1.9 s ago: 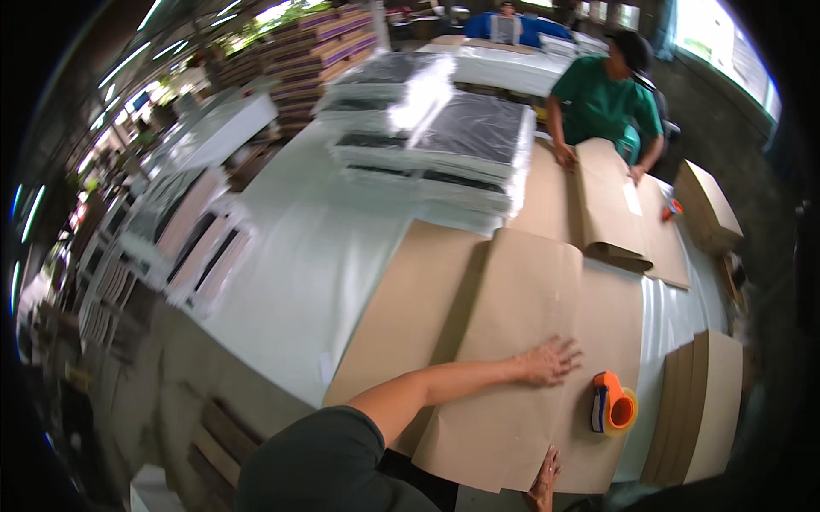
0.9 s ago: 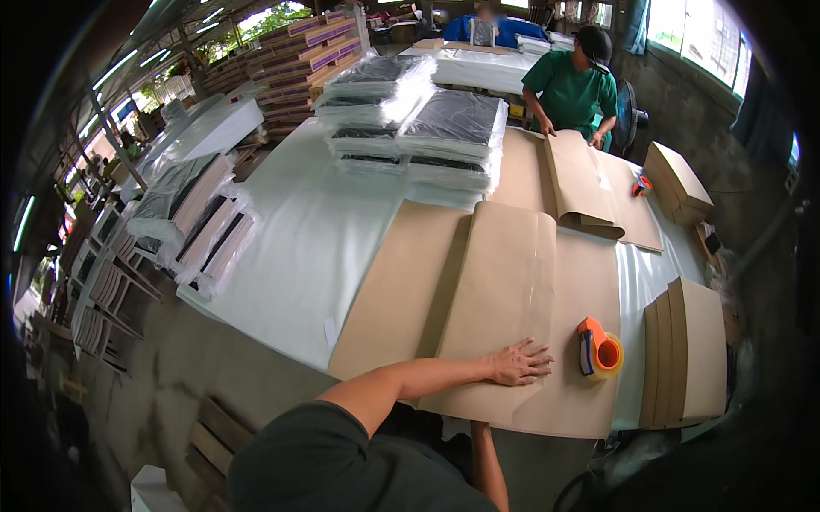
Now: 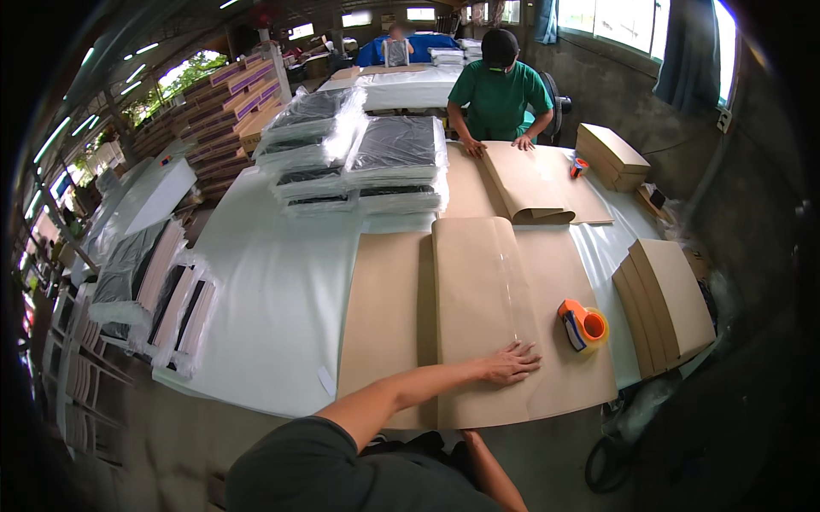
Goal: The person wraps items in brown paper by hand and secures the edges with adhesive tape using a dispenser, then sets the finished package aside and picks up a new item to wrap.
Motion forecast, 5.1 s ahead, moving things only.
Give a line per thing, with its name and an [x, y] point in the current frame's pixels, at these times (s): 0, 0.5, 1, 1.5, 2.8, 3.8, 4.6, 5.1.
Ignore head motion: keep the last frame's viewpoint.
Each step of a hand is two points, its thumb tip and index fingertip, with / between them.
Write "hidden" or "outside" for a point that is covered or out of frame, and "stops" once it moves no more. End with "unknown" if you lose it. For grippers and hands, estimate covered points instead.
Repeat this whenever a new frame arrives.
brown paper-wrapped package: [484, 310] [488, 312] [481, 312] [483, 307] [495, 328] [493, 322] stops
left hand: [525, 377]/[539, 367] [487, 374]/[505, 364] [487, 375]/[504, 366] [451, 398]/[483, 380] [450, 380]/[481, 368] [456, 379]/[481, 376] [451, 376]/[476, 371] [503, 369]/[516, 360]
right hand: [464, 391]/[476, 382] [465, 413]/[474, 414] [451, 434]/[461, 424] [498, 406]/[503, 399] [432, 400]/[449, 391] [460, 379]/[452, 386] [559, 447]/[549, 448] [536, 361]/[533, 375]

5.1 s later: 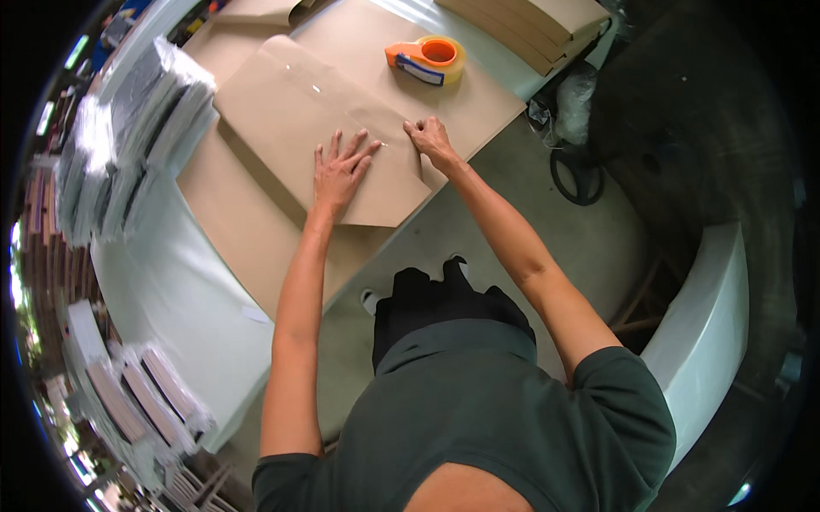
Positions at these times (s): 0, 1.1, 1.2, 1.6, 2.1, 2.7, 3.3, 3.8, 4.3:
left hand: [371, 159]/[378, 141] [368, 158]/[368, 132] [361, 158]/[357, 132] [298, 96]/[288, 78] [363, 163]/[347, 135] [360, 194]/[348, 156] [368, 185]/[356, 140] stops
right hand: [403, 125]/[413, 140] [464, 242]/[448, 227] [462, 213]/[448, 200] [309, 108]/[294, 90] [382, 175]/[352, 147] [395, 165]/[358, 140] [407, 151]/[391, 115] [421, 213]/[395, 192] [423, 166]/[410, 160]

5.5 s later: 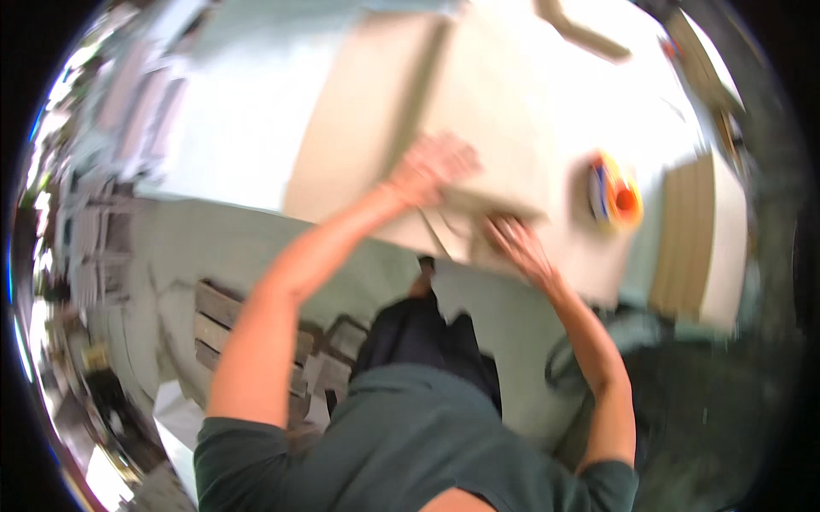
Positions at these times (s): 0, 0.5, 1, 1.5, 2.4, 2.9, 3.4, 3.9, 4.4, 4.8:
brown paper-wrapped package: [489, 109] [495, 119] [510, 107] [509, 106] [506, 107] [509, 112] [504, 99] [503, 100] [505, 107] [500, 114]
right hand: [497, 249]/[487, 218] [492, 241]/[485, 225] [508, 211]/[509, 183] [505, 203]/[501, 192] [508, 199]/[505, 192] [508, 196]/[512, 186] [507, 204]/[513, 194] [496, 195]/[501, 187] [485, 215]/[477, 177] [486, 218]/[473, 178]

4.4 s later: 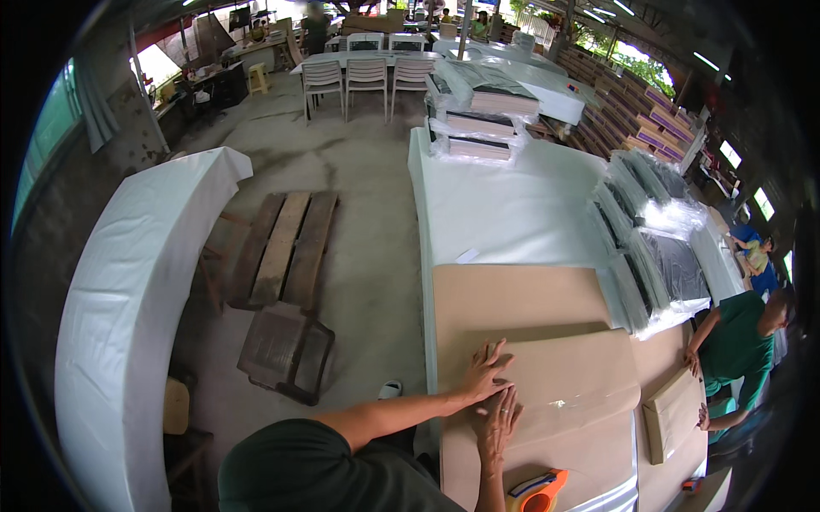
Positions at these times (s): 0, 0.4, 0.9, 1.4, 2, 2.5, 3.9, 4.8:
orange tape dispenser: [538, 493] [538, 493] [538, 493] [538, 493] [536, 500] [536, 493] [520, 381] [541, 451]
left hand: [507, 388]/[516, 359] [501, 369]/[482, 343] [501, 383]/[481, 361] [503, 375]/[479, 355] [508, 377]/[485, 358] [499, 371]/[478, 355] [495, 366]/[484, 353] [506, 369]/[486, 354]
right hand: [481, 409]/[507, 390] [480, 409]/[505, 388] [485, 412]/[507, 391] [546, 446]/[563, 453] [551, 473]/[567, 482] [544, 475]/[558, 489] [504, 358]/[510, 352] [516, 448]/[529, 447]

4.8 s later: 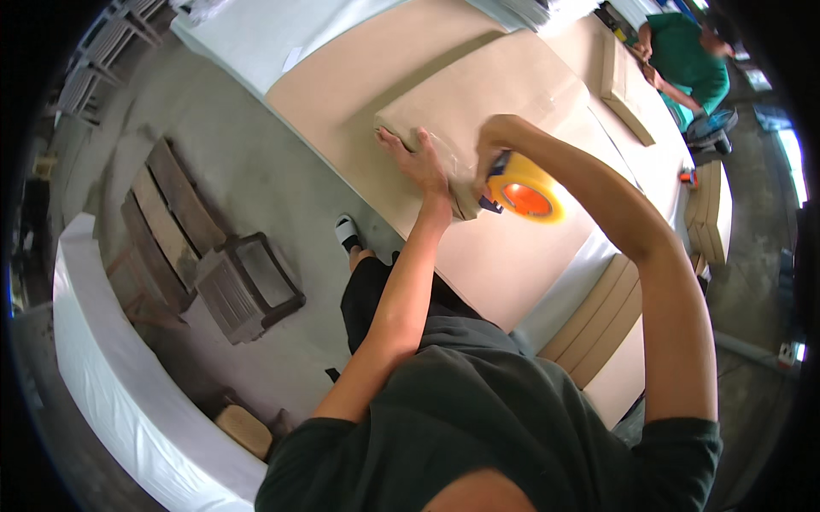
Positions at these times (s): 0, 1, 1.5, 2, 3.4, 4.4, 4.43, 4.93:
brown paper-wrapped package: [484, 113] [472, 108] [480, 91] stops
orange tape dispenser: [521, 189] [551, 245] [551, 234] stops
left hand: [414, 127]/[382, 128] [463, 141]/[466, 117] [345, 121]/[341, 97] [256, 324]/[242, 323] unknown
right hand: [492, 203]/[505, 192] [525, 224]/[533, 194] [450, 151]/[475, 112] [464, 168]/[471, 137] [425, 113]/[441, 93] [441, 100]/[464, 85] [443, 100]/[465, 86] [456, 102]/[475, 88]

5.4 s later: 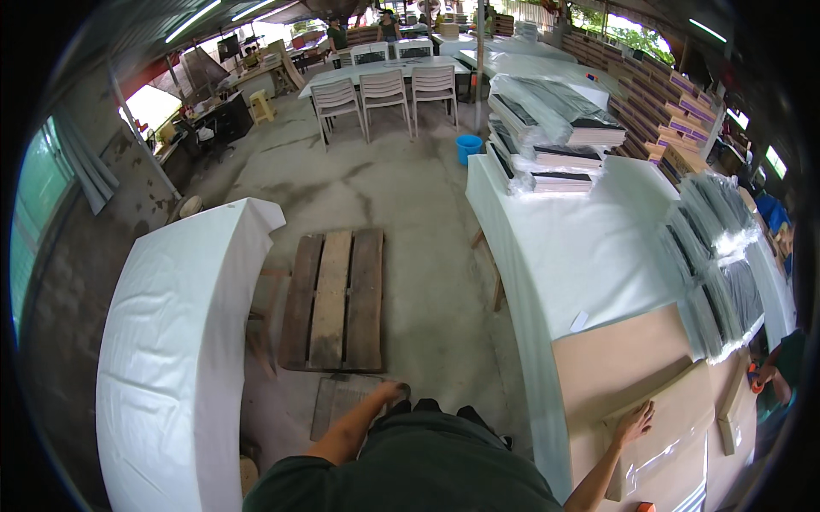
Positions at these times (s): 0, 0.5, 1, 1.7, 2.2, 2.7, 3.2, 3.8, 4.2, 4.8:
brown paper-wrapped package: [664, 428] [664, 428] [664, 428] [664, 428] [664, 428] [673, 416] [686, 407] [725, 380] [751, 384] [747, 381]
left hand: [394, 397]/[394, 389] [374, 443]/[370, 437] [385, 412]/[379, 408] [443, 392]/[435, 389] [558, 362]/[561, 338] [636, 364]/[638, 351] [681, 372]/[675, 370] [676, 337]/[676, 325] [696, 386]/[719, 339] [712, 384]/[715, 372]
right hand: [635, 403]/[645, 396] [638, 406]/[648, 399] [638, 405]/[648, 399] [634, 409]/[646, 401] [673, 447]/[677, 446] [683, 456]/[678, 452] [686, 453]/[678, 453] [708, 452]/[711, 442] [731, 470]/[749, 441] [727, 428]/[741, 421]

